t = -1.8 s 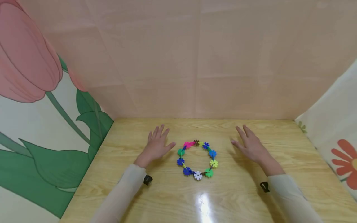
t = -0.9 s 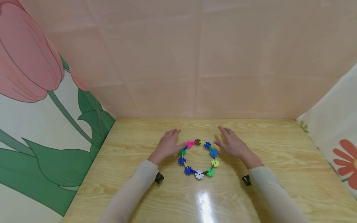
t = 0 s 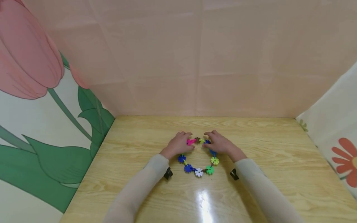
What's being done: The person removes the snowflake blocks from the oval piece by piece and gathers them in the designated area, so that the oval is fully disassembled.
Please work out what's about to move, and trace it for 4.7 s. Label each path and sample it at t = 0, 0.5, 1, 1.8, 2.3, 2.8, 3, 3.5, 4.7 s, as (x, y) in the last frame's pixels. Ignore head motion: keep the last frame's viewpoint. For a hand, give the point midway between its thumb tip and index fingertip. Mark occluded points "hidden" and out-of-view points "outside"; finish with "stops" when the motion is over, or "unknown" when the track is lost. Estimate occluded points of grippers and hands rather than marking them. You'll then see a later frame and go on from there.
multicolored snowflake block ring: (199, 157) (199, 157) (200, 154) (203, 156) (205, 160) stops
brown snowflake block: (197, 140) (198, 140) (198, 134) (202, 145) (198, 149) stops
yellow snowflake block: (202, 141) (202, 141) (203, 136) (208, 146) (206, 151) stops
dark blue snowflake block: (208, 142) (207, 142) (208, 137) (216, 146) (214, 151) stops
left hand: (200, 140) (200, 143) (201, 139) (205, 149) (207, 152) stops
right hand: (210, 139) (209, 143) (209, 139) (213, 147) (212, 152) stops

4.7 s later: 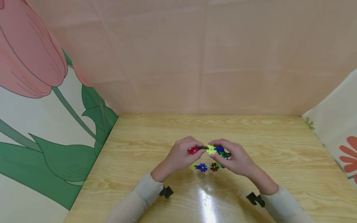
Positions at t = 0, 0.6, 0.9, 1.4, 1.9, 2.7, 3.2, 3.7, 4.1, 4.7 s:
multicolored snowflake block ring: (209, 159) (210, 156) (209, 156) (209, 158) (210, 159) (210, 158) (212, 157) (215, 155) (217, 155) (219, 154)
brown snowflake block: (202, 147) (203, 146) (203, 146) (203, 147) (204, 148) (202, 146) (198, 143) (188, 143) (180, 142) (169, 142)
yellow snowflake block: (211, 149) (211, 148) (212, 148) (211, 149) (212, 150) (212, 148) (215, 147) (216, 146) (217, 145) (219, 144)
dark blue snowflake block: (219, 149) (220, 148) (220, 148) (220, 149) (221, 150) (221, 148) (224, 147) (226, 147) (227, 145) (229, 143)
left hand: (212, 150) (213, 150) (212, 149) (212, 149) (213, 150) (211, 147) (205, 142) (194, 140) (186, 139) (175, 139)
right hand: (217, 150) (216, 150) (216, 150) (216, 150) (217, 151) (217, 150) (221, 149) (224, 147) (227, 146) (230, 144)

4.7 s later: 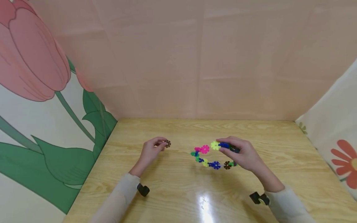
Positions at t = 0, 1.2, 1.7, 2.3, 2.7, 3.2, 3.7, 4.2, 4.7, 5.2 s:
multicolored snowflake block ring: (215, 155) (213, 157) (213, 158) (213, 158) (210, 157) (209, 159) stops
brown snowflake block: (167, 144) (160, 145) (158, 146) stops
yellow snowflake block: (215, 146) (212, 147) (212, 148) (210, 148) (209, 148) (207, 149) (205, 149) (203, 149) stops
dark blue snowflake block: (224, 145) (221, 146) (221, 147) (219, 147) (217, 148) (216, 148) (213, 147) (212, 147) (211, 147) (209, 148)
teal green snowflake block: hidden (229, 149) (229, 149) (227, 150) (225, 150) (224, 151) (221, 150) hidden hidden hidden
left hand: (173, 142) (165, 144) (163, 145) (162, 144) (173, 141) (197, 144) (211, 150) stops
right hand: (226, 146) (224, 148) (223, 148) (222, 149) (221, 150) (221, 152) (218, 151) (217, 150) (218, 150) (215, 152)

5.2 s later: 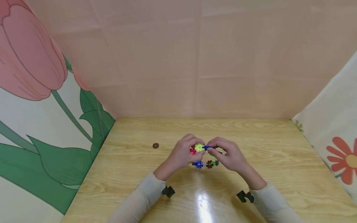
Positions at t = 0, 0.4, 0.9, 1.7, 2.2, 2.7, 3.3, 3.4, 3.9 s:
yellow snowflake block: (200, 147) (199, 147) (199, 146) (179, 142) (161, 142) (151, 144) (147, 145) stops
dark blue snowflake block: (208, 147) (207, 146) (207, 145) (216, 146) (215, 144) (216, 142) (216, 142) stops
left hand: (211, 149) (211, 148) (209, 145) (190, 142) (171, 143) (161, 144) (156, 145) stops
right hand: (214, 150) (215, 149) (215, 147) (224, 148) (224, 148) (226, 145) (224, 144) stops

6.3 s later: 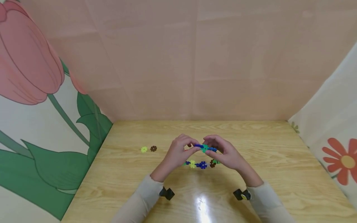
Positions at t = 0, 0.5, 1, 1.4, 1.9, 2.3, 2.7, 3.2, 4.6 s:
multicolored snowflake block ring: (203, 157) (203, 156) (203, 156) (203, 156) (203, 157) (203, 158) (204, 158) (205, 158) (212, 156)
dark blue snowflake block: (199, 146) (197, 145) (197, 144) (197, 144) (197, 146) (197, 147) (195, 146) (183, 149) (139, 154)
teal green snowflake block: (205, 148) (205, 147) (205, 147) (205, 147) (206, 147) (206, 147) (206, 147) (208, 146) (214, 146)
left hand: (207, 148) (206, 146) (206, 146) (207, 146) (208, 147) (207, 148) (204, 148) (191, 149) (148, 154)
right hand: (212, 146) (212, 148) (212, 148) (213, 148) (213, 148) (214, 148) (214, 148) (216, 147) (222, 146)

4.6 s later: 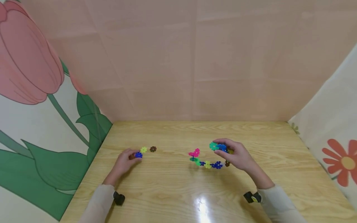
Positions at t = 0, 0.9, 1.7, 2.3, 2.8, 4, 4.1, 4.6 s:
multicolored snowflake block ring: (211, 157) (209, 158) (206, 156) (203, 157) (202, 157) (203, 157) stops
teal green snowflake block: (214, 146) (211, 148) (207, 149) (204, 149) (200, 148) (198, 148) stops
left hand: (147, 155) (146, 151) (186, 144) (198, 146) (206, 149) stops
right hand: (222, 147) (219, 149) (216, 149) (216, 149) (213, 148) (211, 149) stops

